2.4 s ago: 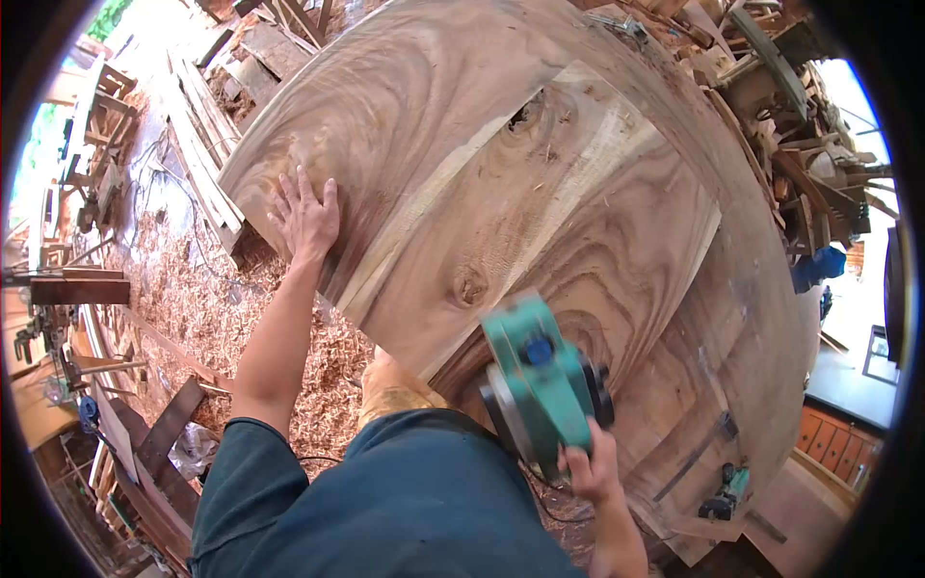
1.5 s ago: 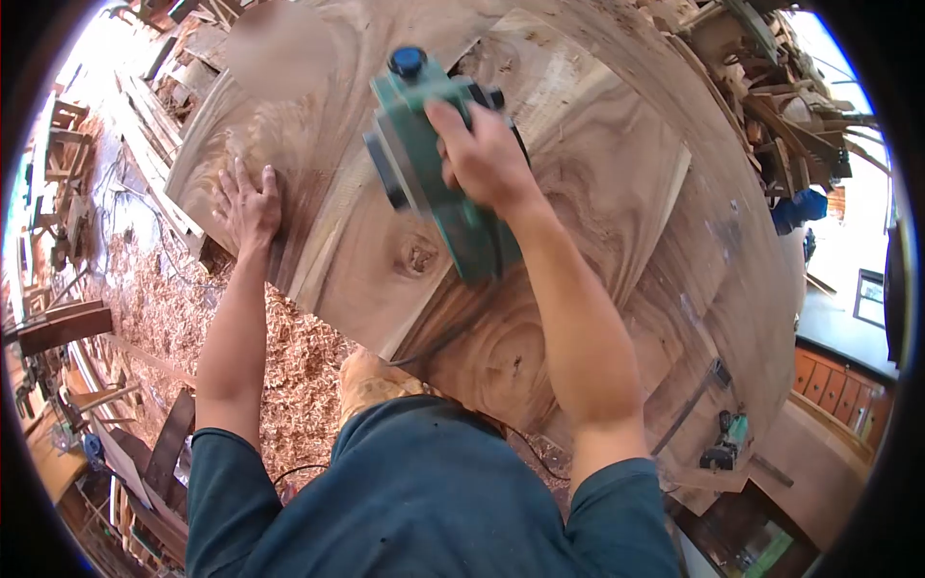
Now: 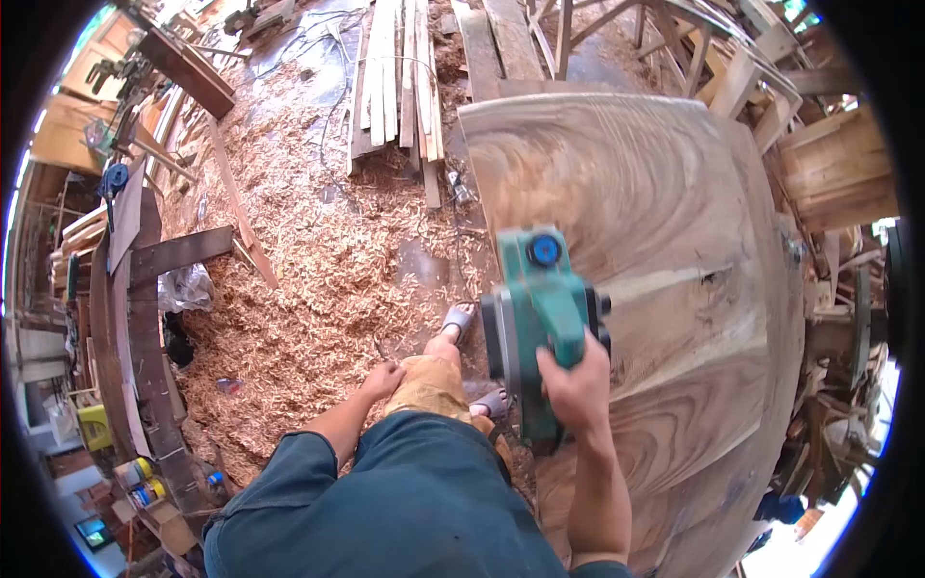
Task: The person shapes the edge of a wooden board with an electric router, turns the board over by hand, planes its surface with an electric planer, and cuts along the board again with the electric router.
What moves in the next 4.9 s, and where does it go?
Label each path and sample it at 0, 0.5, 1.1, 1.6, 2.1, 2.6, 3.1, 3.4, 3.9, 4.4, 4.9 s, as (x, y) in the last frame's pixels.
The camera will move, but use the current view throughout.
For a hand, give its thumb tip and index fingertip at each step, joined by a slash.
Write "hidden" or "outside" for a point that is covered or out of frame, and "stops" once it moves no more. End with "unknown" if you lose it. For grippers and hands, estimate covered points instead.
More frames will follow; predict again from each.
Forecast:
green electric planer: (546, 329) (550, 394) (494, 156) (556, 329) (459, 554) (436, 530) (473, 404) (448, 252) (390, 122) (396, 129) (481, 93)
left hand: (406, 368)/(399, 372) (567, 335)/(548, 311) (424, 111)/(438, 123) (458, 183)/(476, 205) (533, 280)/(513, 335) (502, 284)/(499, 309) (350, 243)/(344, 250) (380, 240)/(381, 251) (365, 146)/(367, 139) (400, 124)/(399, 129) (476, 92)/(477, 93)
right hand: (543, 350)/(551, 334) (547, 424)/(555, 410) (489, 136)/(500, 130) (544, 382)/(565, 366) outside/(441, 575) (415, 537)/(431, 538) (438, 414)/(456, 404) (409, 227)/(436, 241) (335, 92)/(379, 112) (515, 34)/(549, 40) (524, 77)/(548, 74)

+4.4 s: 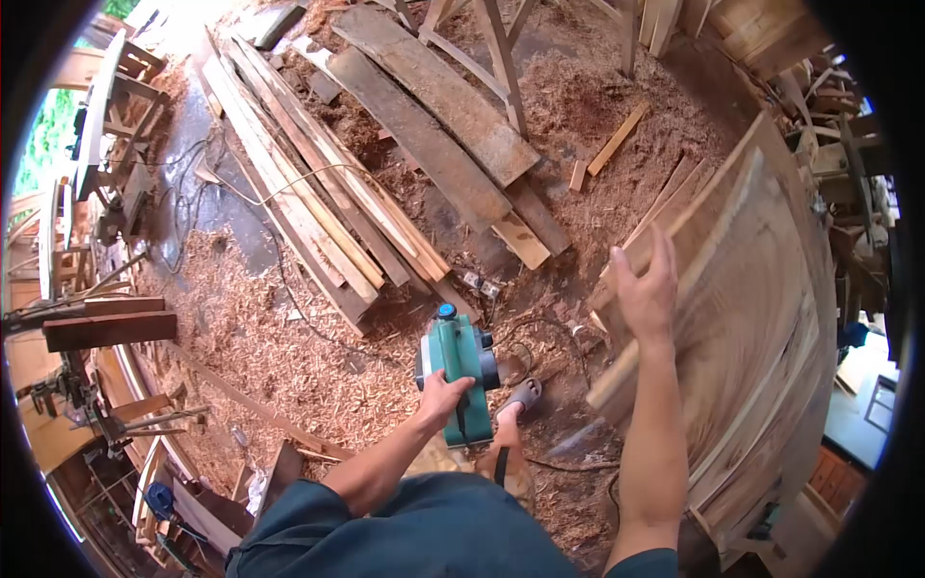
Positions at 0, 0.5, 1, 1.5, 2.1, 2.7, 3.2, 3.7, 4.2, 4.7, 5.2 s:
green electric planer: (457, 368) (467, 199) (476, 170) (459, 180) (459, 180) (459, 180) (459, 180) hidden hidden hidden hidden
left hand: (470, 378)/(467, 375) (471, 212)/(467, 208) (468, 182)/(465, 174) (514, 199)/(507, 191) (710, 419)/(726, 411) (714, 459)/(735, 454) (713, 458)/(734, 450) (711, 459)/(731, 454) (714, 463)/(735, 457) (715, 464)/(736, 458) (696, 517)/(713, 514)
right hand: (615, 247)/(654, 222) (600, 252)/(624, 228) (604, 245)/(628, 234) (603, 249)/(631, 238) (662, 499)/(667, 481) (668, 495)/(682, 476) (669, 486)/(673, 471) (653, 497)/(658, 483) (661, 515)/(666, 503) (641, 495)/(637, 484) (541, 539)/(537, 539)

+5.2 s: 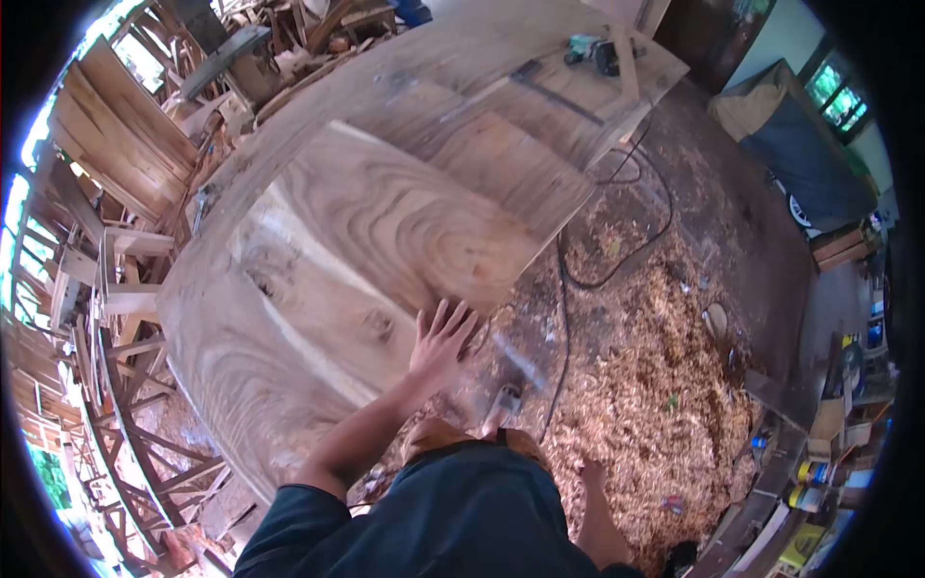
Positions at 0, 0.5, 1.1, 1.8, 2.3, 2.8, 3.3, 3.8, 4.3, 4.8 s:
green and black electric router: (593, 53) (593, 53) (593, 53) (593, 53) (594, 61) (598, 54) (618, 49) (656, 98) (618, 232) (563, 263)
left hand: (472, 350)/(473, 313) (533, 268)/(526, 226) (587, 187)/(582, 191) (624, 119)/(615, 126) (607, 85)/(600, 92) (567, 59)/(568, 74) (597, 56)/(595, 67) (606, 91)/(594, 82) (569, 189)/(559, 180) (513, 215)/(508, 204)
right hand: (579, 458)/(585, 457) (624, 392)/(621, 396) (670, 241)/(668, 253) (613, 34)/(613, 44) (609, 46)/(607, 54) (612, 43)/(614, 47) (644, 48)/(640, 40) (668, 122)/(682, 109) (647, 265)/(680, 249) (601, 299)/(628, 292)

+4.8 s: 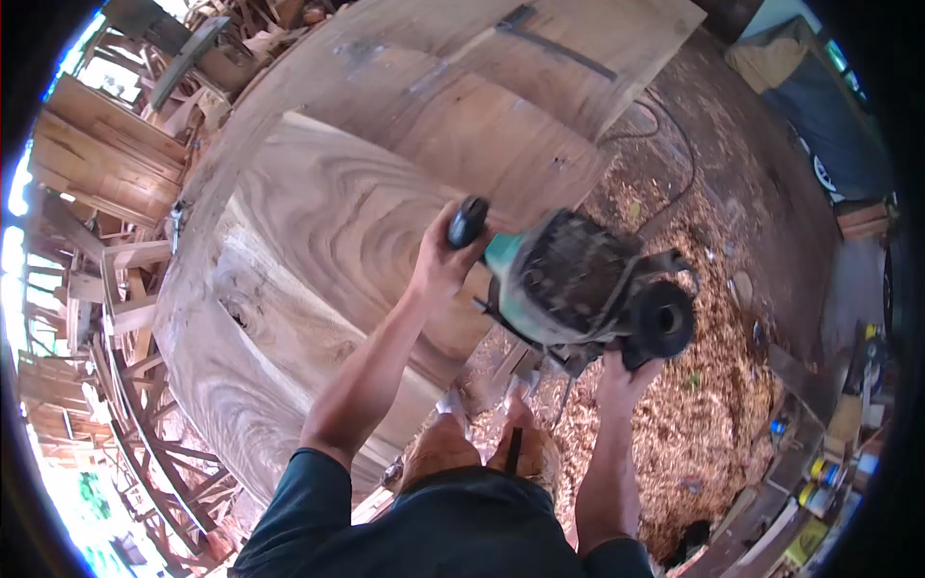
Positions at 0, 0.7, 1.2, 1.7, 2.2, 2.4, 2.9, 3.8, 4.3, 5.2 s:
green and black electric router: (567, 286) (587, 291) (617, 314) (636, 343) (619, 322) (617, 316) (543, 324) (530, 331) (527, 321) (513, 336)
wide wooden board with swirling grain: (318, 303) (318, 303) (335, 312) (348, 319) (339, 326) stops
left hand: (493, 232)/(486, 216) (200, 293)/(191, 286) (249, 192)/(237, 188) (256, 189)/(242, 181) (448, 283)/(442, 230) (492, 308)/(489, 239) (479, 250)/(478, 220) (505, 325)/(494, 269) (506, 313)/(499, 272) (483, 332)/(485, 301)
right hand: (614, 339)/(649, 322) (615, 356)/(661, 338) (630, 373)/(672, 363) (638, 393)/(661, 383) (628, 384)/(649, 371) (642, 377)/(665, 367) (643, 349)/(651, 331) (626, 357)/(627, 339) (606, 366)/(609, 366) (583, 387)/(592, 388)

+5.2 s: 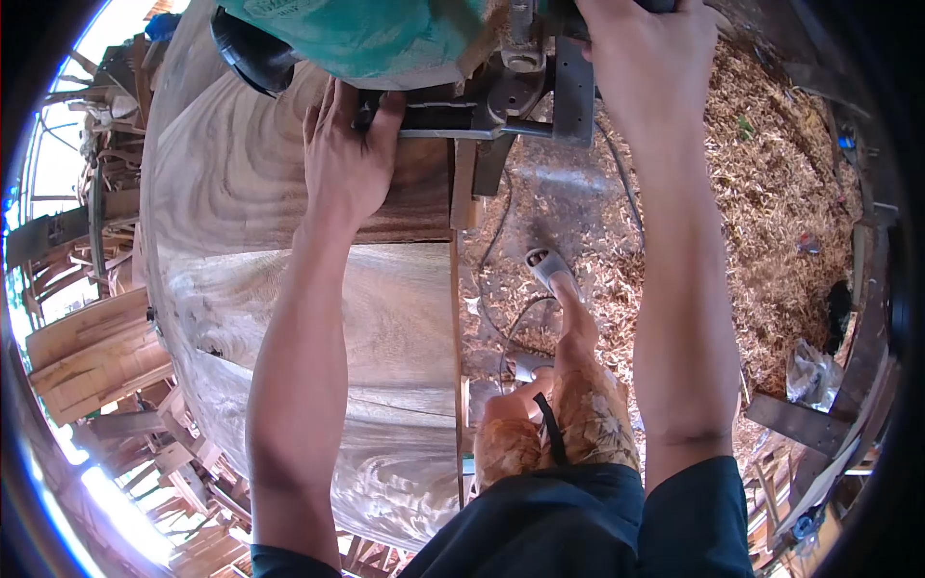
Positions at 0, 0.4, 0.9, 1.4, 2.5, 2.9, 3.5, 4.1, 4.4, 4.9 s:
green and black electric router: (412, 40) outside (393, 7) (388, 65) (381, 179) outside outside outside outside outside
left hand: (396, 102)/(373, 73) (396, 70)/(372, 43) (393, 102)/(361, 68) (389, 156)/(368, 128) (404, 282)/(386, 241) (405, 98)/(367, 54) outside outside outside (399, 7)/outside
right hand: outside outside outside (611, 59)/(630, 31) (612, 250)/(654, 205) outside outside outside outside outside

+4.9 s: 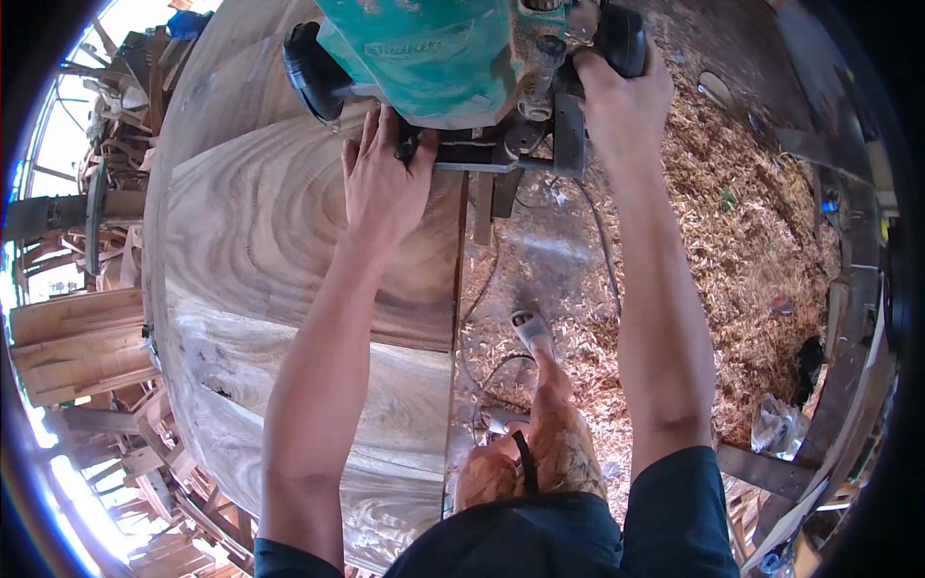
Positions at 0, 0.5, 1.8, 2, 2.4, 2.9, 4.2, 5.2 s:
green and black electric router: (441, 61) (433, 98) (420, 282) (441, 326) (437, 368) (431, 408) (421, 479) (434, 458)
left hand: (430, 133)/(391, 99) (426, 176)/(388, 134) (413, 322)/(371, 271) (416, 348)/(369, 297) (414, 385)/(370, 335) (414, 416)/(378, 375) (415, 489)/(381, 456) (418, 468)/(377, 435)
right hand: (581, 51)/(595, 51) (583, 100)/(603, 102) (577, 291)/(596, 279) (579, 331)/(589, 320) (573, 381)/(582, 371) (555, 435)/(571, 424) (519, 527)/(543, 517) (529, 506)/(549, 497)

